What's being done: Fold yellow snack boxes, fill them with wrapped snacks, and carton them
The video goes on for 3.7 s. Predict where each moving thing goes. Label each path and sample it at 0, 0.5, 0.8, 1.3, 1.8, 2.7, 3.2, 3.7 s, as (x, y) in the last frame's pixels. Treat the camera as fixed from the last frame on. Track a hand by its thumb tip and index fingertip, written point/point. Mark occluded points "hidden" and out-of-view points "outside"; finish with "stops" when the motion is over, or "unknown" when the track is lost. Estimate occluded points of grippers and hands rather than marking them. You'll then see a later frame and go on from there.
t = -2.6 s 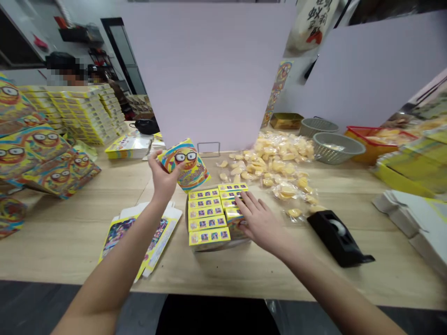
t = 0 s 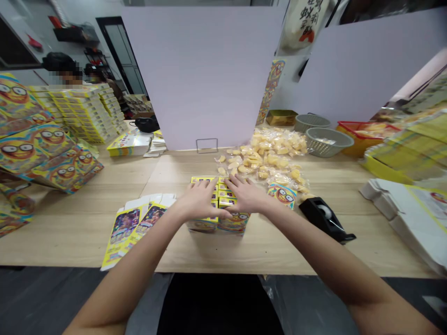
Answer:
yellow cartoon snack box: (282, 195) (282, 195) (282, 195) (293, 205) (250, 229) (278, 220) (278, 220) (278, 226)
left hand: (230, 219)/(222, 180) (240, 186)/(234, 175) (231, 221)/(238, 179) (231, 215)/(239, 181) (235, 215)/(238, 181) (226, 238)/(227, 235) (223, 236)/(229, 233) (232, 239)/(242, 229)
right hand: (227, 214)/(224, 181) (243, 208)/(229, 193) (249, 208)/(250, 186) (293, 209)/(298, 209) (251, 230)/(252, 220) (236, 233)/(230, 235) (237, 224)/(236, 226) (286, 219)/(295, 220)

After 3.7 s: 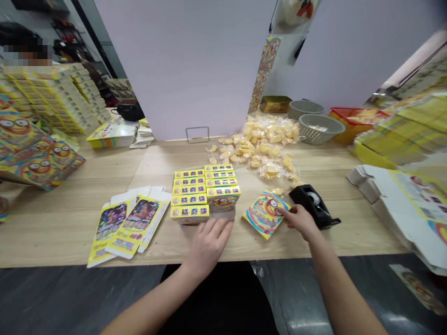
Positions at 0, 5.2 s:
left hand: (221, 230)/(230, 219) (153, 220)/(146, 206)
right hand: (274, 207)/(283, 207) (182, 222)/(177, 215)

